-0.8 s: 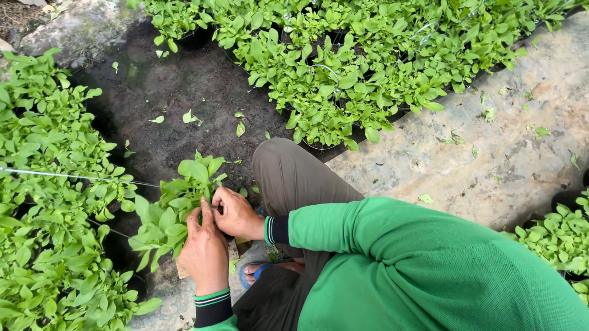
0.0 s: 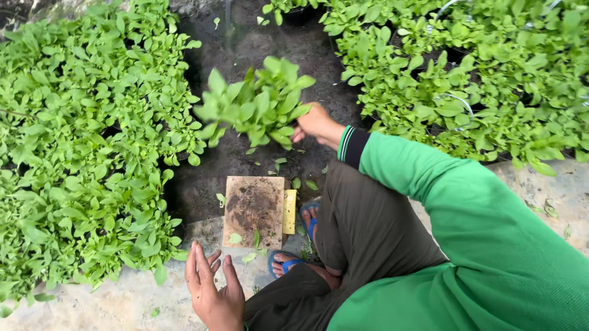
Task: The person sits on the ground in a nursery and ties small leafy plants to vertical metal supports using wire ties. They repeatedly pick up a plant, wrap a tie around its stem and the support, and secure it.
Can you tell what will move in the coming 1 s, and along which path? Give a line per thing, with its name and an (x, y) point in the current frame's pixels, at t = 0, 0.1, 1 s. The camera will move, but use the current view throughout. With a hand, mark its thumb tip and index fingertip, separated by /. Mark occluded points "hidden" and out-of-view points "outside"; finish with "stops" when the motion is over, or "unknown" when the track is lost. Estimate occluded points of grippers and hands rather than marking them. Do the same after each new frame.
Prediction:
small leafy potted plant: (257, 104) (264, 77) (303, 50)
left hand: (228, 256)/(199, 241) (214, 262)/(182, 248) (213, 292)/(176, 282)
right hand: (297, 116)/(286, 117) (296, 97)/(286, 95) (295, 69)/(299, 65)

